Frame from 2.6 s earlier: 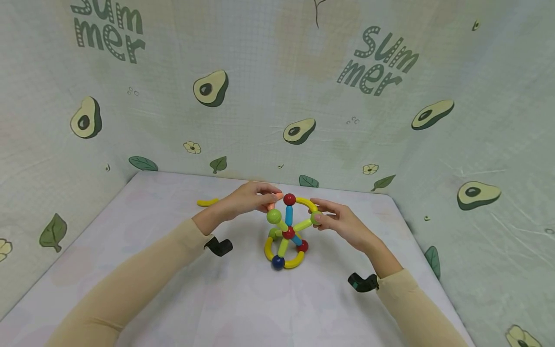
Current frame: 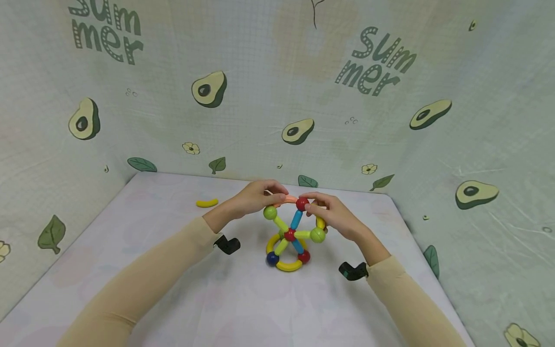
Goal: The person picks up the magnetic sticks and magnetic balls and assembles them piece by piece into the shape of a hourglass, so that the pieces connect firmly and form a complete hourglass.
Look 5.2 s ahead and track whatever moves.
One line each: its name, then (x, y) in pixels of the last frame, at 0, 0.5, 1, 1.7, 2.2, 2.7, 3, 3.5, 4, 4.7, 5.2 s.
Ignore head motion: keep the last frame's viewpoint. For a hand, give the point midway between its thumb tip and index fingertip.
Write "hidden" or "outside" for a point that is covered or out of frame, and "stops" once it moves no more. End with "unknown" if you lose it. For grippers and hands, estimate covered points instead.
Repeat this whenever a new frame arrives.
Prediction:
yellow curved magnetic stick: (207, 204) (207, 204) (207, 204) hidden hidden (208, 204) (209, 205) (231, 207) (251, 215) (260, 219) (267, 226)
left hand: (288, 198) (289, 197) (291, 197) (256, 189) (217, 199) (209, 206) (209, 206) (233, 206) (255, 213) (265, 214) (274, 212)

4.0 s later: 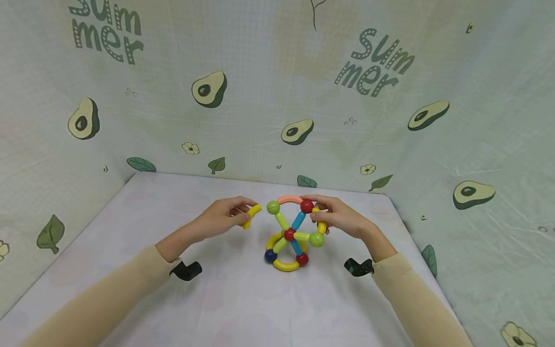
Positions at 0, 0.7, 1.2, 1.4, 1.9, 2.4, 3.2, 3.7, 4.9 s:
yellow curved magnetic stick: (251, 215) (260, 219) (267, 225) (268, 225) (269, 225) (271, 225) (278, 223) (279, 223) (283, 223)
left hand: (254, 213) (265, 214) (274, 212) (276, 212) (276, 213) (278, 216) (280, 212) (281, 212) (286, 212)
right hand: (307, 209) (307, 209) (307, 207) (307, 207) (317, 217) (316, 222) (311, 218) (308, 216) (307, 213)

